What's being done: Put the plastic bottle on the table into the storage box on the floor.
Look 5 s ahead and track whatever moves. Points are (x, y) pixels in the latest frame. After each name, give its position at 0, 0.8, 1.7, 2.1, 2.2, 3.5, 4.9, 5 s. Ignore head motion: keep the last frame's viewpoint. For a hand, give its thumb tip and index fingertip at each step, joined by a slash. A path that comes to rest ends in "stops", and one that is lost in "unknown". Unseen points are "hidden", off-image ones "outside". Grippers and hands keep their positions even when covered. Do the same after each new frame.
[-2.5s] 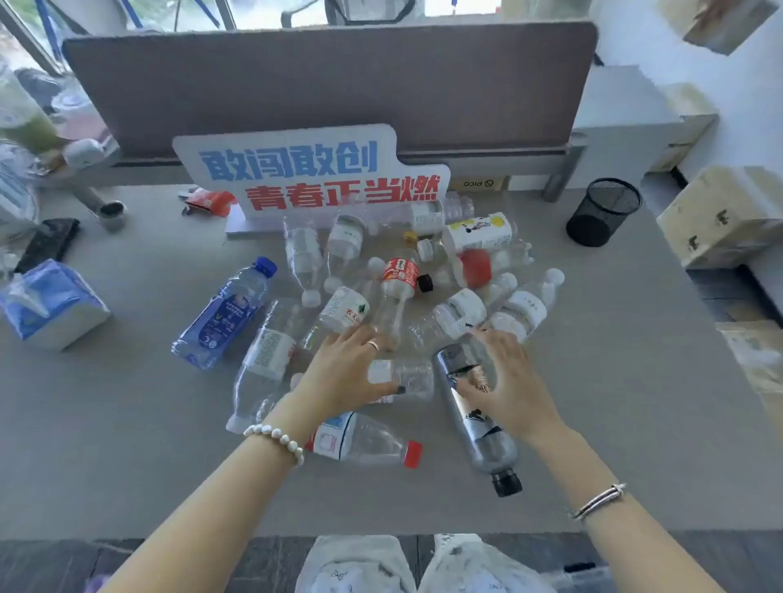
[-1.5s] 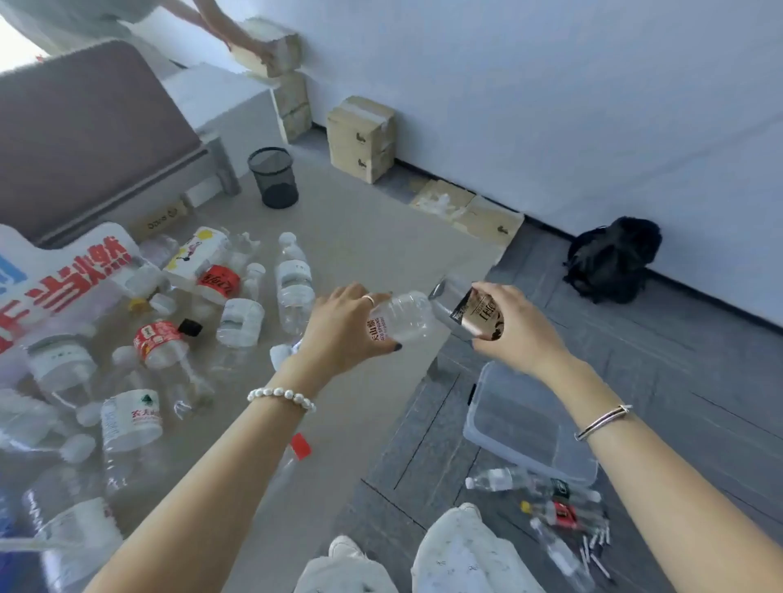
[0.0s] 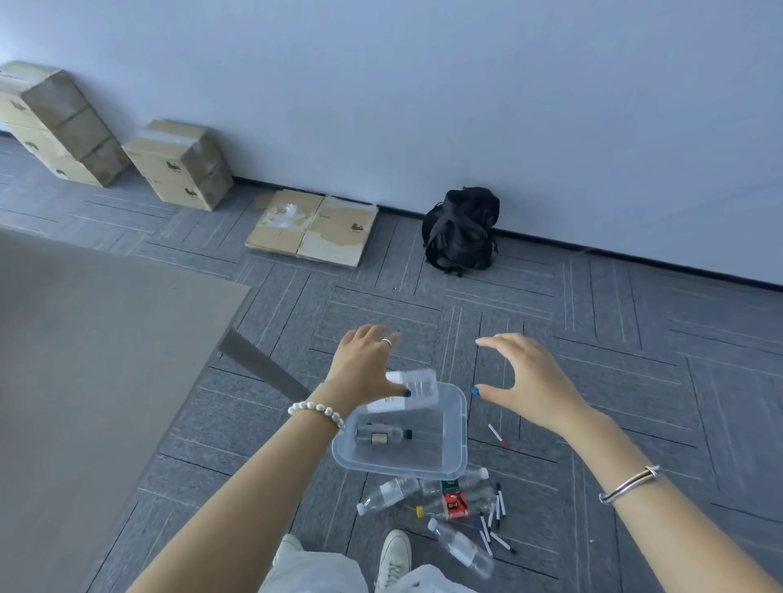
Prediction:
clear bottle with red-lettered white label: (399, 391) (419, 445) stops
small clear bottle with white label and cap: outside outside outside outside outside outside (188, 387) (239, 373)
small clear bottle with white label and cap: outside outside outside outside outside outside (322, 373) (371, 368)
left hand: (412, 388)/(398, 327) (230, 393)/(174, 337) outside outside outside outside (204, 405)/(178, 364) (252, 392)/(226, 351)
right hand: (475, 383)/(475, 336) (278, 381)/(272, 320) outside outside outside outside (319, 417)/(314, 332) (370, 412)/(365, 330)

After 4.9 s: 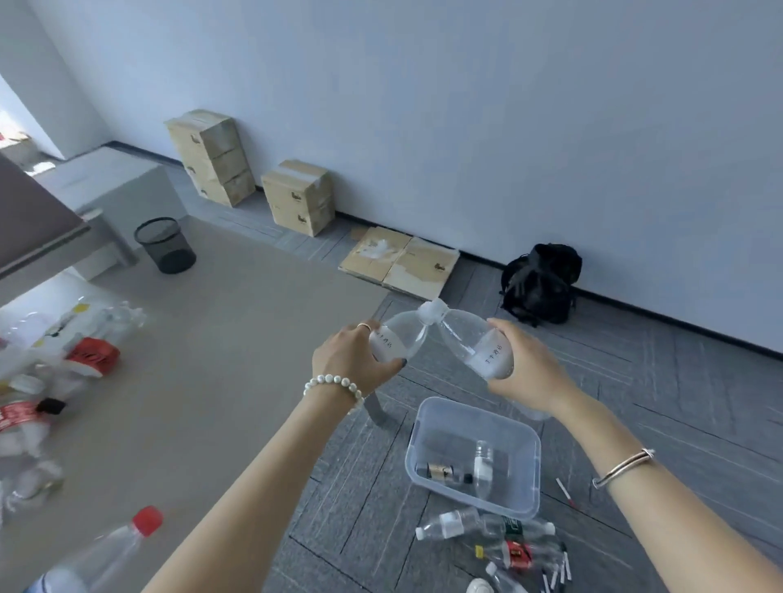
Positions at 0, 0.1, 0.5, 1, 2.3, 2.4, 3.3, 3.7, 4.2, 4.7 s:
small clear bottle with white label and cap: (389, 341) (410, 342) (425, 352) (454, 381) (447, 450) stops
small clear bottle with white label and cap: (486, 352) (523, 357) (561, 381) (472, 460) stops
red-label bottle with yellow cap: (20, 416) (20, 416) (20, 416) (20, 416) (20, 416) (20, 416) (20, 416) (20, 416) (60, 428) (106, 409)
cola bottle with red label and black cap: (93, 356) (93, 356) (93, 356) (93, 356) (93, 356) (93, 356) (93, 356) (93, 356) (105, 351) (160, 336)
left hand: (406, 354)/(382, 324) (437, 353)/(413, 322) (485, 350)/(458, 321) (528, 383)/(507, 343) (419, 377)/(392, 345) (379, 385)/(350, 353) outside (1, 422)/outside (47, 397)/outside (73, 388)/(27, 372)
right hand: (486, 384)/(487, 318) (525, 389)/(524, 324) (572, 393)/(558, 336) (608, 385)/(591, 338) (458, 370)/(443, 329) (415, 376)/(400, 334) (56, 432)/(39, 393) (80, 376)/(43, 349) (117, 340)/(84, 338) (173, 343)/(169, 323)

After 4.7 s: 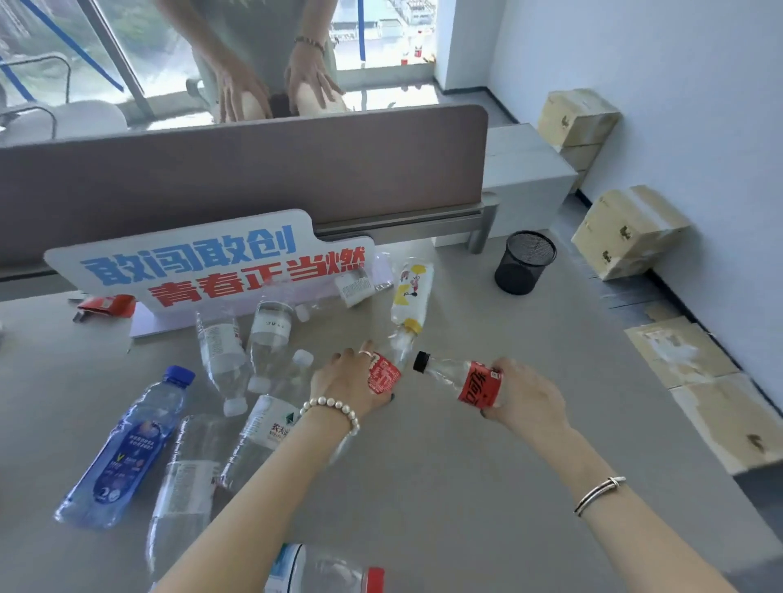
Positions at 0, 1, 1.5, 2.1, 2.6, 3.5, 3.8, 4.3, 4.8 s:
red-label bottle with yellow cap: (380, 374) outside outside outside outside stops
cola bottle with red label and black cap: (481, 385) outside outside outside stops
clear bottle with green-logo white label: (270, 423) (270, 423) (270, 423) (270, 423) (270, 423) (270, 423) (270, 423) (270, 423) (296, 400)
left hand: (395, 386)/(375, 338) outside outside outside outside outside outside/(371, 526) (261, 470)/(237, 411) (310, 411)/(291, 358)
right hand: (488, 405)/(496, 377) outside outside outside outside outside outside/(490, 564) (308, 469)/(331, 395) (345, 369)/(352, 324)

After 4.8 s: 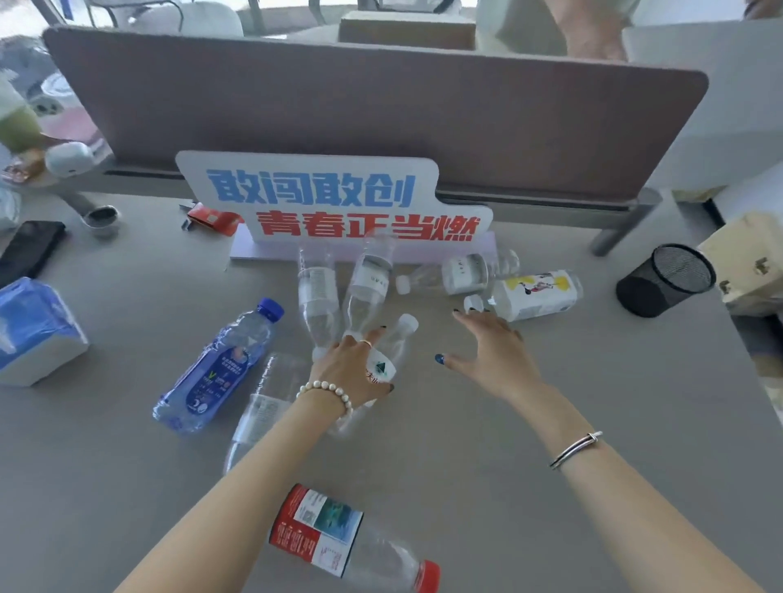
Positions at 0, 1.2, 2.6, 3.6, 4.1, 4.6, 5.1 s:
clear bottle with green-logo white label: (378, 366) (420, 351) outside outside stops
bottle with yellow and white label: (535, 295) (522, 407) outside hidden hidden hidden hidden
left hand: (393, 382)/(382, 322) (453, 375)/(446, 309) outside outside outside (358, 566)/(357, 471) (371, 393)/(354, 337)
right hand: (442, 351)/(457, 304) (499, 422)/(516, 370) outside outside outside outside/(476, 520) (433, 399)/(449, 346)

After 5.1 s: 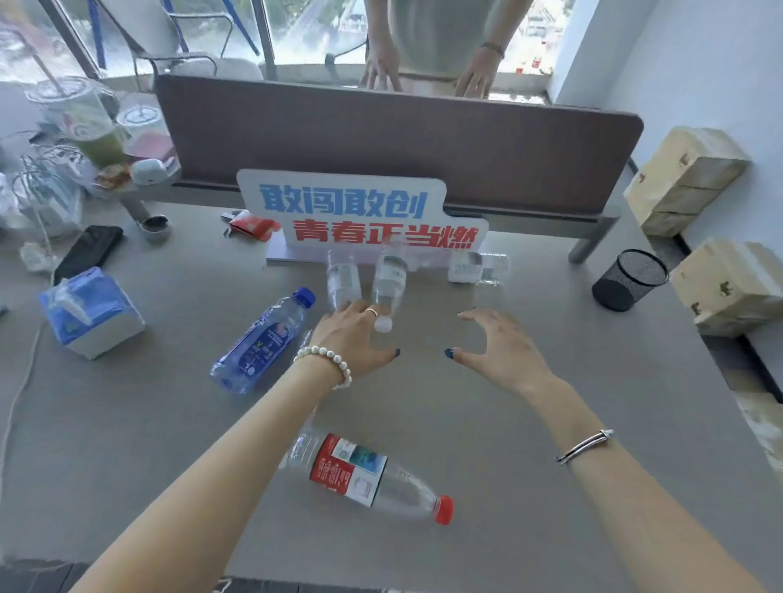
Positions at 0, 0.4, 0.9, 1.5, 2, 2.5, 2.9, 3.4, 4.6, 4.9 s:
clear ribbed bottle with white label: (389, 279) (389, 279) (392, 284) (433, 310) (571, 501) outside outside outside hidden hidden
small clear bottle with white label and cap: (466, 267) (466, 267) (463, 288) (515, 354) outside outside outside outside hidden hidden
left hand: (399, 347)/(383, 307) (419, 292)/(402, 262) (410, 287)/(396, 251) (436, 336)/(438, 275) (558, 545)/(606, 463) outside outside outside outside (532, 590)/(548, 500)
right hand: (448, 348)/(459, 312) (455, 291)/(461, 266) (457, 292)/(462, 260) (500, 363)/(526, 327) outside outside outside outside outside outside/(628, 573)

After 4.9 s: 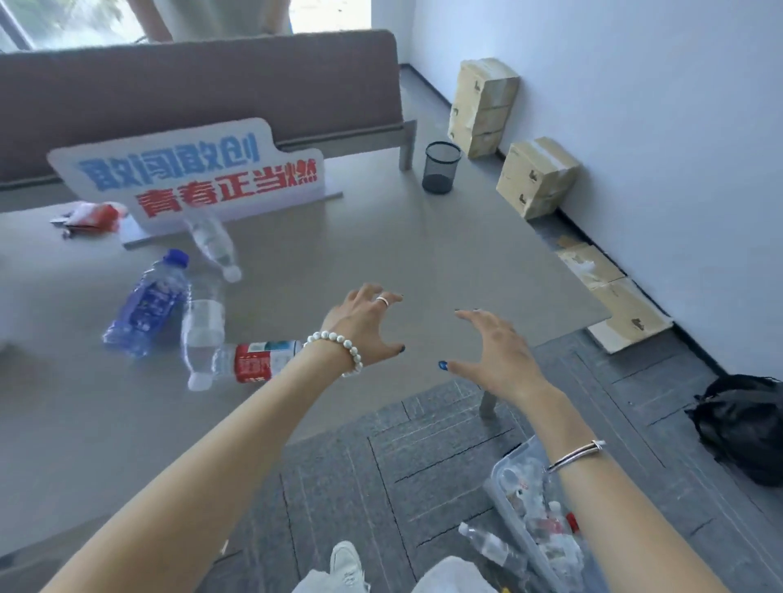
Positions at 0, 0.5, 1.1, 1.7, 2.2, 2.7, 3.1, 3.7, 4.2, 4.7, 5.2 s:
water bottle with red cap and red-white label: (279, 359) (287, 361) (210, 282) (145, 300) (194, 265) (376, 312) (555, 380) (646, 437) (658, 448) (650, 532) (650, 532)
clear bottle with white cap and printed white label: (212, 240) (212, 240) (212, 240) (200, 248) (263, 236) (443, 321) (648, 451) (736, 551) hidden hidden hidden
left hand: (405, 344)/(401, 292) (298, 375)/(283, 333) (218, 274)/(190, 249) (148, 272)/(110, 262) (195, 250)/(158, 234) (382, 330)/(363, 292) (591, 426)/(571, 365) (750, 503)/(714, 435) (769, 515)/(745, 449) outside/(782, 467) (703, 456)/(687, 392)
right hand: (443, 359)/(456, 308) (341, 344)/(346, 299) (264, 221)/(269, 202) (188, 257)/(191, 229) (245, 248)/(250, 211) (428, 344)/(451, 297) (634, 487)/(666, 436) outside outside outside (778, 501)/(781, 458)

